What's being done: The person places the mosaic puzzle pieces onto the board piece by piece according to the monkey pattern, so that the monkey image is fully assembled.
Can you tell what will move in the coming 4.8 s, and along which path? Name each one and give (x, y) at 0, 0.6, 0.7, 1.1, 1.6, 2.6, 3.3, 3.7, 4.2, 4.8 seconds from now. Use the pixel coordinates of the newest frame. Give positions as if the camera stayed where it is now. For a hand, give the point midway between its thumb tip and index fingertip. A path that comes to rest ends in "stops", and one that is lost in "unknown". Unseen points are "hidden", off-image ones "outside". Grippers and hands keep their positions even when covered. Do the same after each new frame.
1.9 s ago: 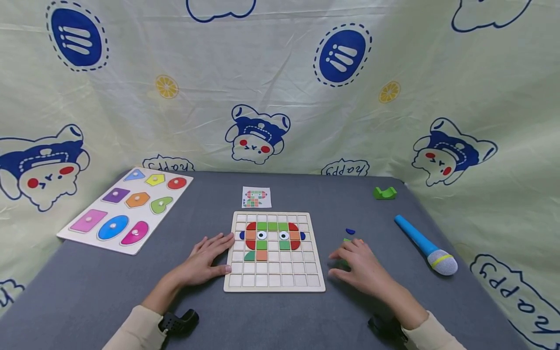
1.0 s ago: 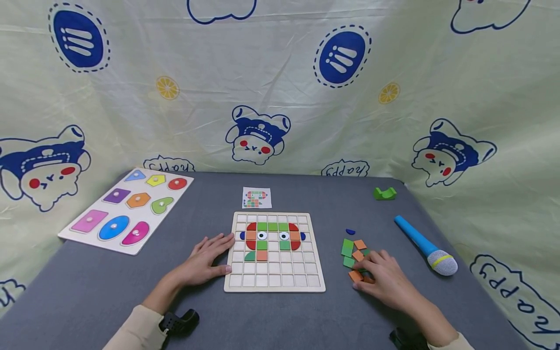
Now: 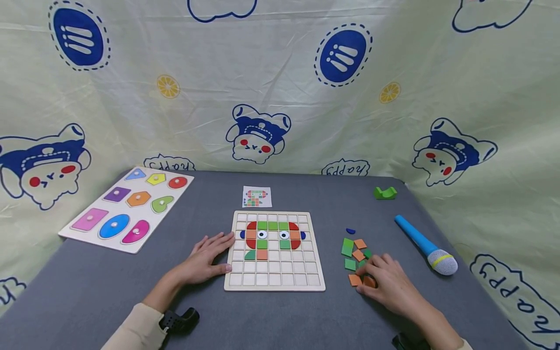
orange square tile: (354, 280) (344, 278) (335, 275) (297, 267) (277, 255) stops
light green square tile: (348, 243) (348, 243) (348, 243) (348, 243) (348, 243) (348, 243) (348, 243) (348, 243) (346, 242) (335, 239)
right hand: (365, 281) (354, 278) (346, 276) (309, 266) (289, 254) (286, 254) (315, 246) (344, 242) (356, 244) (344, 240)

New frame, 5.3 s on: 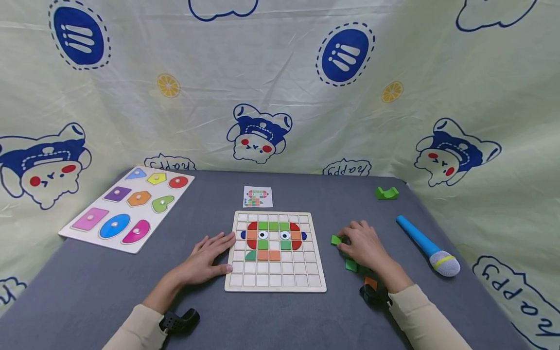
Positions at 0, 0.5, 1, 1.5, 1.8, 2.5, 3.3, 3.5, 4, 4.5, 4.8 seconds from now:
light green square tile: (336, 240) (308, 248) (270, 262) (252, 266) stops
right hand: (346, 240) (319, 249) (281, 263) (263, 265) (262, 265) (279, 258) (340, 261) (349, 264) (359, 267) (359, 267) (348, 265)

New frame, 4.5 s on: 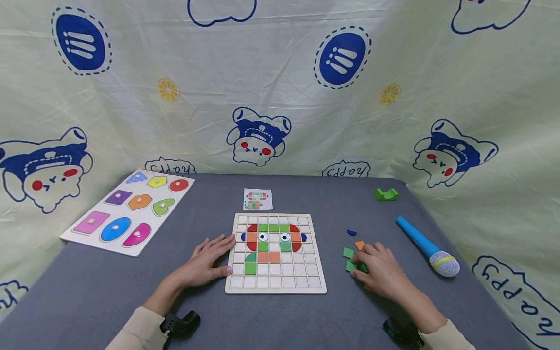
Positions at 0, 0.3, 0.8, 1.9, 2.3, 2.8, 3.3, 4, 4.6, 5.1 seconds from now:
green square tile: (351, 266) (340, 265) (299, 266) (263, 268) stops
right hand: (358, 267) (348, 266) (309, 267) (274, 266) (273, 266) (276, 267) (297, 261) (353, 245) (366, 243) (369, 243)

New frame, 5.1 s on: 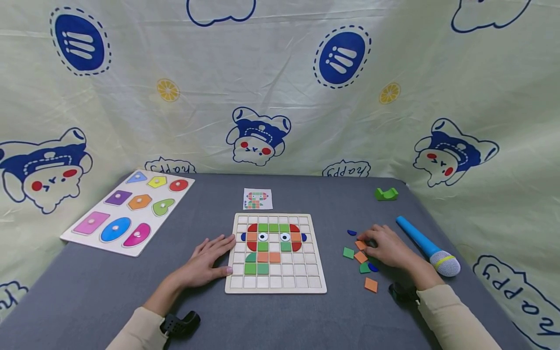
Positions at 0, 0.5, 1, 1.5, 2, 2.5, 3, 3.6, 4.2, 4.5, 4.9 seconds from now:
orange square tile: (361, 245) (356, 244) (322, 254) (288, 266) (277, 268) stops
right hand: (369, 243) (364, 244) (331, 254) (299, 266) (288, 266) (286, 267) (288, 267) (316, 259) (366, 252) (375, 253) (378, 254)

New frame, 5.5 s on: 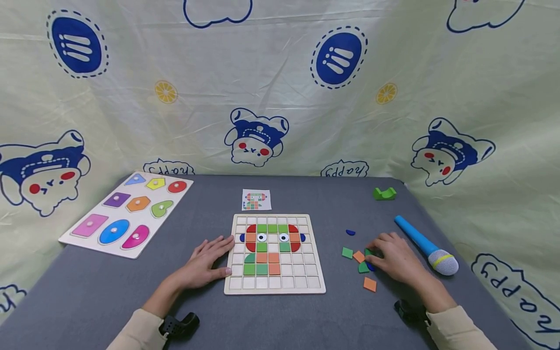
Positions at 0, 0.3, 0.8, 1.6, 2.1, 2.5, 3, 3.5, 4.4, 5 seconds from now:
green quarter-circle tile: (368, 254) (353, 254) (316, 261) (287, 268) stops
right hand: (373, 252) (358, 253) (323, 260) (293, 267) (293, 269) (294, 269) (311, 260) (340, 256) (363, 255) (368, 257)

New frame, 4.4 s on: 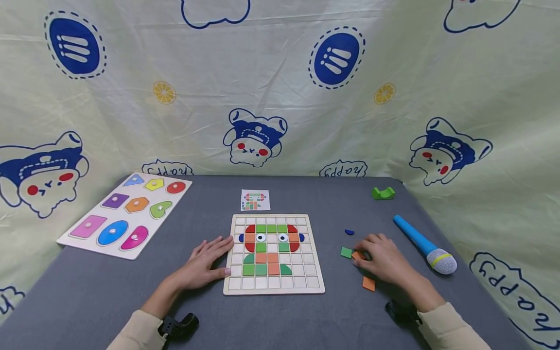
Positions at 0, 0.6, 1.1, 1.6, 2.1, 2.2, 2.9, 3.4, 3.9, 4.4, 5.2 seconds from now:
orange square tile: (357, 256) (357, 255) (357, 255) (324, 259) (273, 279) (268, 280) (249, 282) stops
right hand: (362, 255) (367, 257) (367, 256) (336, 260) (286, 276) (282, 278) (263, 279) (261, 280) (271, 273) (311, 258) (350, 252)

